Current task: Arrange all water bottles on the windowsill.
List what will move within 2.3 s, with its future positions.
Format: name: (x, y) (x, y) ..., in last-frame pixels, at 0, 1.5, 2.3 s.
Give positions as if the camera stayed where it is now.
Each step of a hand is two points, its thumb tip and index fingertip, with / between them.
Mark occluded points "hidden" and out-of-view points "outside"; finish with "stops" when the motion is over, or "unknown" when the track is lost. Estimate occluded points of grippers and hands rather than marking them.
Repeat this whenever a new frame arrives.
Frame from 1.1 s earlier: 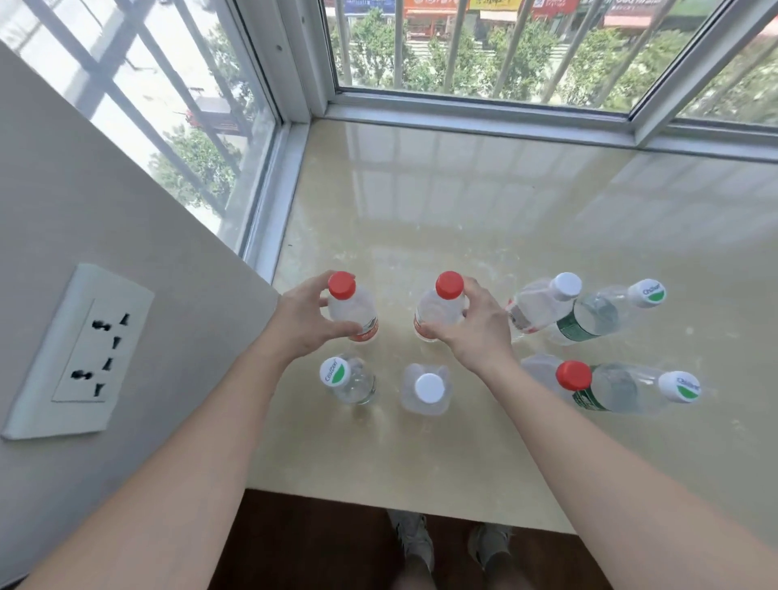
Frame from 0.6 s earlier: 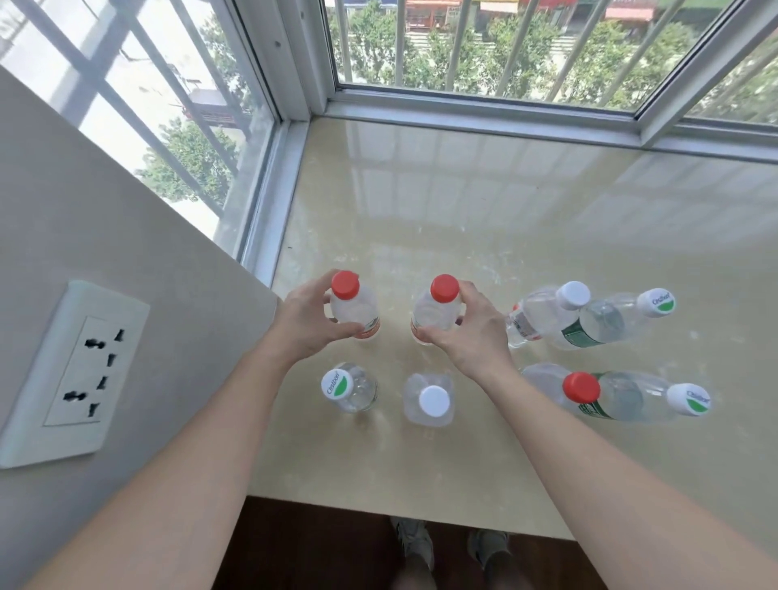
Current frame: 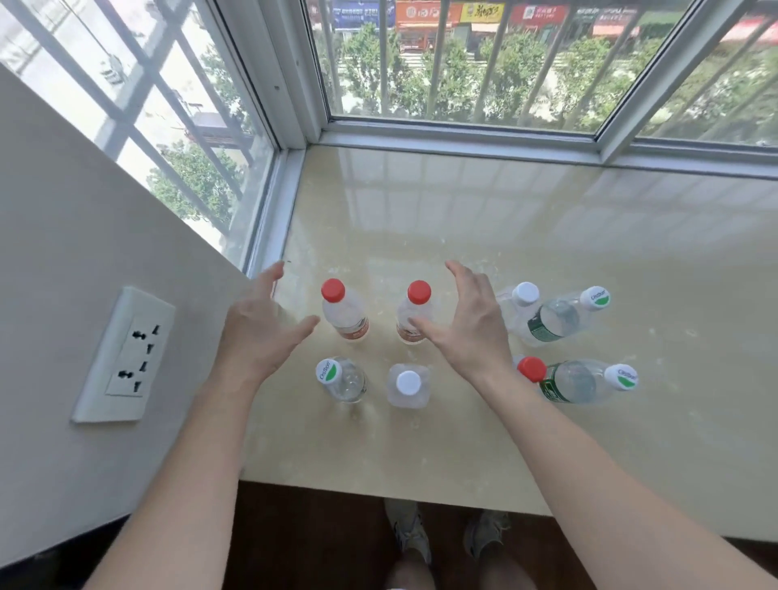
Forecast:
left hand: (315, 319)/(281, 264) (520, 330)/(513, 295) (523, 332)/(518, 290)
right hand: (412, 318)/(448, 265) (560, 336)/(559, 295) (570, 344)/(562, 299)

